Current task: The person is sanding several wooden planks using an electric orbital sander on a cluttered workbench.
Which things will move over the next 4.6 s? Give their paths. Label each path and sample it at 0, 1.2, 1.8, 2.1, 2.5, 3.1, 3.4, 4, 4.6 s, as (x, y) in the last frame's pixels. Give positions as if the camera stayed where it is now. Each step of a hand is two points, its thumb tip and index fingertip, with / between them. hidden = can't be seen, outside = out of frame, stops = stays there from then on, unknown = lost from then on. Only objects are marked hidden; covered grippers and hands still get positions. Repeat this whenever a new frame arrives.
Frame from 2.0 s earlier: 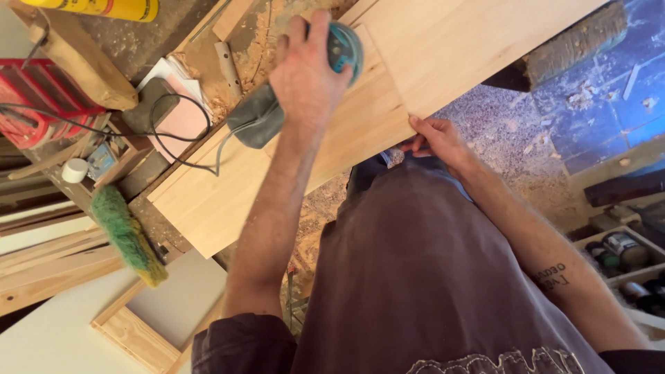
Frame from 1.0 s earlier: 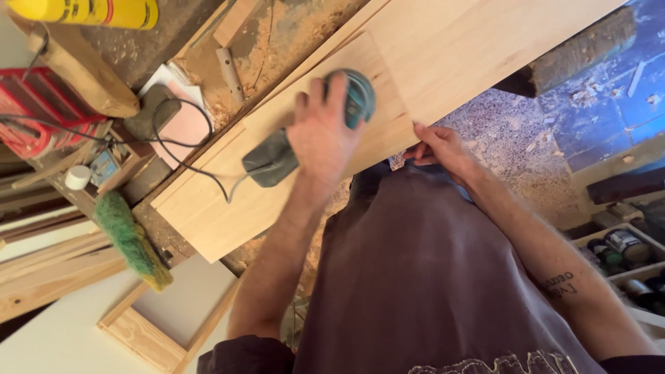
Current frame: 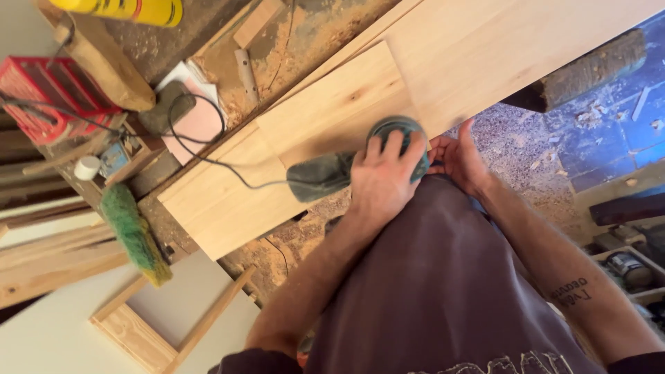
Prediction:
teal orbital sander with dust bag: (384, 156) (375, 168) (265, 207) (247, 150) (191, 185) (189, 247) (208, 245) (283, 213) (306, 160)
short wooden board: (341, 116) (341, 116) (345, 119) (352, 120) (352, 108) (371, 121) (368, 113) (385, 95) (387, 93)
left hand: (415, 171)/(418, 134) (407, 178)/(405, 147) (296, 210)/(263, 192) (269, 137)/(233, 120) (197, 178)/(159, 166) (193, 245)/(156, 242) (216, 245)/(181, 239) (311, 221)/(281, 198) (333, 158)/(299, 140)
right hand: (473, 119)/(424, 148) (470, 120)/(418, 146) (412, 135)/(418, 163) (414, 139)/(415, 161) (421, 133)/(422, 144) (330, 229)/(340, 221) (301, 218)/(314, 215) (394, 114)/(408, 72) (423, 90)/(432, 48)

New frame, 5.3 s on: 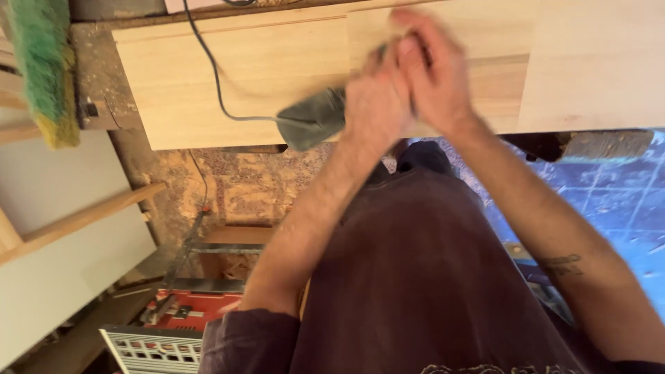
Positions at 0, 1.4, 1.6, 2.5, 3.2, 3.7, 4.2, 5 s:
teal orbital sander with dust bag: (387, 88) (336, 94) (342, 113) (343, 51) (335, 122) (331, 56) (333, 26) (388, 114)
short wooden board: (457, 69) (457, 69) (457, 69) (457, 69) (457, 69) (457, 69) (457, 69) (425, 71)
left hand: (419, 85)/(406, 37) (367, 121)/(360, 68) (373, 149)/(370, 90) (364, 76)/(360, 32) (367, 161)/(365, 99) (361, 82)/(353, 18) unknown
right hand: (418, 38)/(403, 26) (361, 47)/(349, 57) (356, 70)/(335, 73) unknown

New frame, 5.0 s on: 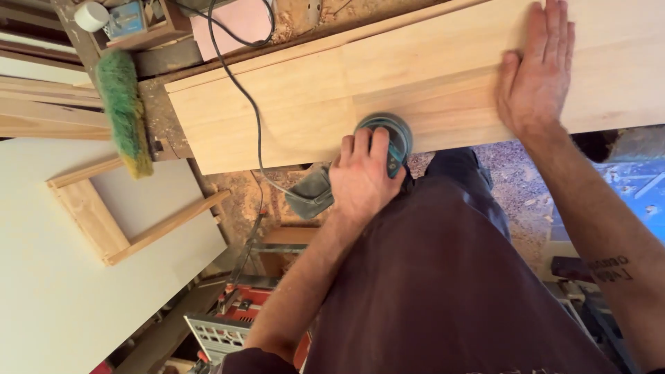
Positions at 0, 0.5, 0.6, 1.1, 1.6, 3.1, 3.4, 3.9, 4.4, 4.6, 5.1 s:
teal orbital sander with dust bag: (374, 152) (361, 63) (369, 46) (448, 49) (361, 71) (375, 150) (373, 156) (423, 153) (430, 153) (392, 159) (356, 119)
short wooden board: (442, 83) (441, 82) (448, 78) (463, 86) (443, 84) (439, 91) (439, 88) (442, 90) (439, 87) (438, 89) (448, 88)
left hand: (398, 168)/(379, 138) (375, 51)/(350, 25) (385, 38)/(358, 7) (479, 56)/outside (383, 56)/(356, 25) (390, 161)/(380, 131) (386, 172)/(379, 144) (441, 172)/(441, 140) (456, 170)/(454, 139) (410, 173)/(402, 144) (378, 120)/(360, 94)
right hand: (508, 56)/(537, 10) (521, 50)/(546, 5) (525, 49)/(549, 4) (535, 55)/(554, 11) (537, 95)/(548, 63) (522, 123)/(523, 126) (524, 120)/(525, 123) (525, 121)/(527, 123) (523, 122)/(524, 126) (520, 123)/(521, 128) (515, 128)/(519, 128)

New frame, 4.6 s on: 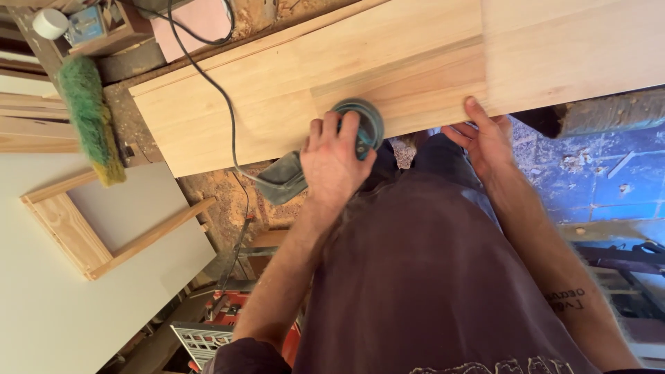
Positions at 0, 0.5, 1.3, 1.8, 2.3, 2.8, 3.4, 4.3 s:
teal orbital sander with dust bag: (346, 137) (309, 100) (318, 113) (325, 101) (334, 103) (327, 112) (368, 123) (323, 40)
left hand: (367, 151)/(354, 120) (332, 101)/(309, 73) (346, 121)/(327, 91) (344, 112)/(331, 80) (356, 116)/(346, 80) (348, 122)/(335, 88) (395, 140)/(394, 105) (343, 20)/outside

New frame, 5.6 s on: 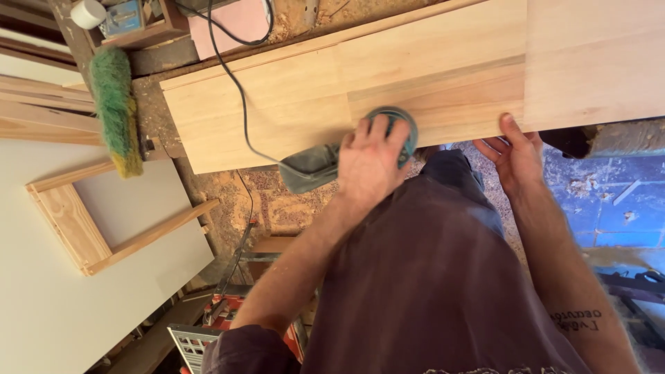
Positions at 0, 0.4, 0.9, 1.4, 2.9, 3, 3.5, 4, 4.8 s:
teal orbital sander with dust bag: (376, 141) (358, 79) (350, 112) (346, 108) (304, 118) (307, 120) (307, 116) (332, 106) (424, 120)
short wooden board: (434, 81) (439, 82) (434, 82) (435, 83) (438, 76) (438, 76) (438, 76) (438, 76) (451, 75)
left hand: (404, 161)/(401, 127) (376, 88)/(366, 49) (379, 113)/(363, 84) (372, 113)/(362, 83) (262, 107)/(276, 88) (265, 109)/(278, 91) (266, 106)/(277, 90) (315, 98)/(300, 84) (435, 137)/(436, 103)
right hand: (506, 114)/(509, 116) (508, 115)/(509, 117) (502, 115)/(508, 121) (501, 116)/(505, 118) (357, 167)/(325, 126) (359, 164)/(329, 123) (369, 165)/(342, 126) (553, 139)/(483, 136) (533, 102)/(520, 109)

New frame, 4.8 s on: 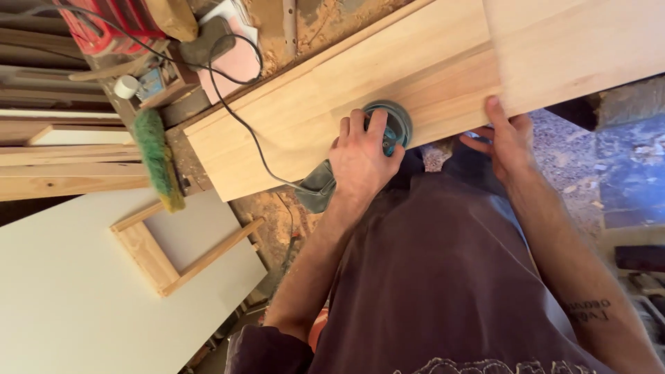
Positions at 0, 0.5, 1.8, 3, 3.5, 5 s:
teal orbital sander with dust bag: (374, 135) (367, 59) (338, 82) (317, 115) (278, 95) (343, 65)
short wooden board: (414, 81) (416, 75) (411, 81) (377, 91) stops
left hand: (391, 148)/(379, 119) (373, 46)/(358, 27) (351, 66)/(331, 49) (371, 114)/(358, 76) (298, 107)/(279, 53) (368, 87)/(360, 24)
right hand: (491, 93)/(489, 100) (503, 101)/(490, 97) (497, 109)/(490, 114) (305, 72)/(299, 75) (261, 56)/(259, 65) (338, 19)/(332, 31)

